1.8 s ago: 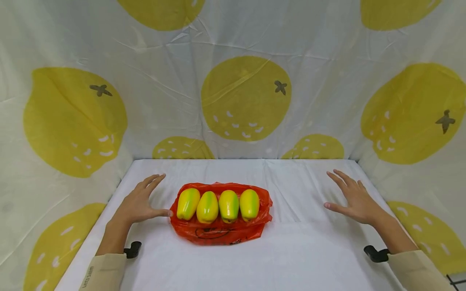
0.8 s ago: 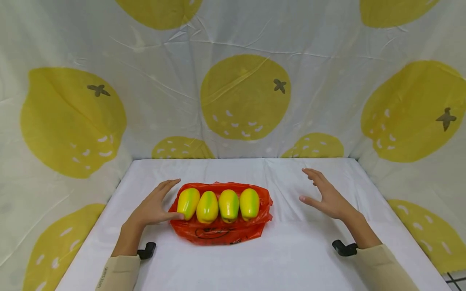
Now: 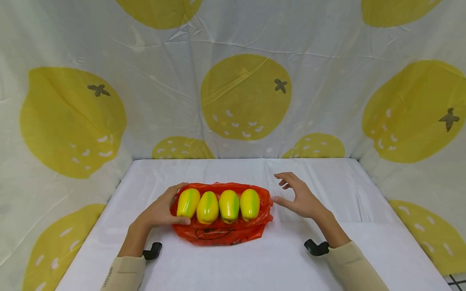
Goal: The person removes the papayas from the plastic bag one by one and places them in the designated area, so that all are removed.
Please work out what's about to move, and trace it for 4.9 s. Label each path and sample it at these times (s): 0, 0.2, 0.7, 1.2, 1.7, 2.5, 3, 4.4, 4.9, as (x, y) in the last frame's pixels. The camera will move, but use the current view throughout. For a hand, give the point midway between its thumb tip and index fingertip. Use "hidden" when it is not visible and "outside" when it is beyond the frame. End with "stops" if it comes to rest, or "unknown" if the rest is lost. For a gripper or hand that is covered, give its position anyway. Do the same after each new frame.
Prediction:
yellow-green papaya: (250, 205) (250, 205) (250, 205) (250, 205) (249, 205) (249, 203) (250, 201) (262, 197) (271, 197)
right hand: (269, 189) (262, 191) (252, 198) (248, 203) (243, 205) (244, 202) (245, 201) (257, 197) (266, 197)

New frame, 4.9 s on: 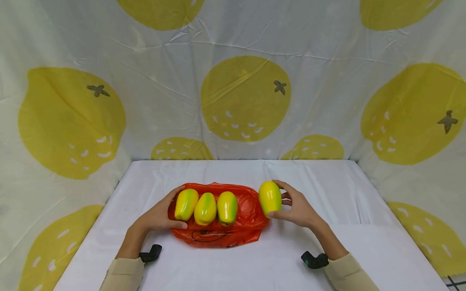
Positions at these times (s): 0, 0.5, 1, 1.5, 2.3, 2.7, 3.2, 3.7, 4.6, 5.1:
yellow-green papaya: (270, 198) (279, 198) (282, 202) (282, 205) (281, 207) stops
right hand: (266, 198) (274, 198) (277, 201) (277, 204) (276, 206) (278, 204) (279, 200) (280, 193) (271, 190) (265, 190)

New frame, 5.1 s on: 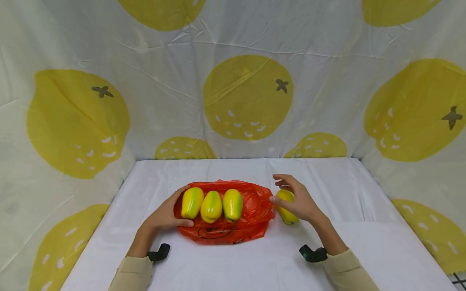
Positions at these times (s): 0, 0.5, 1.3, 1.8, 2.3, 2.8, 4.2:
right hand: (267, 188) (256, 189) (243, 194) (233, 198) (230, 200) (227, 203) (228, 204)

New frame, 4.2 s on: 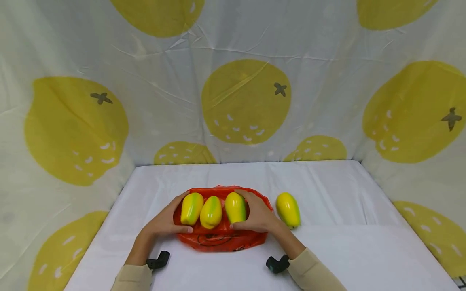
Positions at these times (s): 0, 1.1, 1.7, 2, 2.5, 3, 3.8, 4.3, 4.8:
yellow-green papaya: (236, 209) (253, 203) (262, 200) (267, 199) (275, 198) (285, 196) (301, 196) (306, 198) (308, 201)
right hand: (228, 209) (246, 203) (256, 200) (261, 199) (268, 198) (279, 195) (295, 195) (300, 196) (303, 198)

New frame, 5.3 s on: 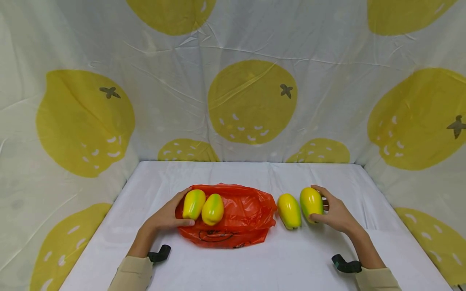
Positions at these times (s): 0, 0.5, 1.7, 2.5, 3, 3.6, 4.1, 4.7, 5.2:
right hand: (305, 202) (304, 204) (304, 202) (310, 195) (310, 191) (301, 187) (283, 185) (254, 186) (237, 190)

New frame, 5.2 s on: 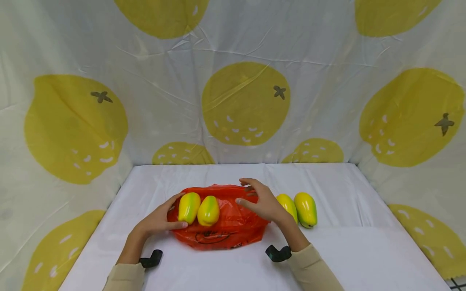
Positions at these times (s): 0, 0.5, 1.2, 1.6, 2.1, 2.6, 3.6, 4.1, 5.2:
yellow-green papaya: (208, 211) (208, 211) (208, 211) (208, 211) (212, 209) (220, 204) (244, 198) (254, 195) (283, 189)
right hand: (233, 191) (222, 194) (208, 201) (201, 207) (203, 208) (212, 203) (238, 198) (248, 196) (279, 189)

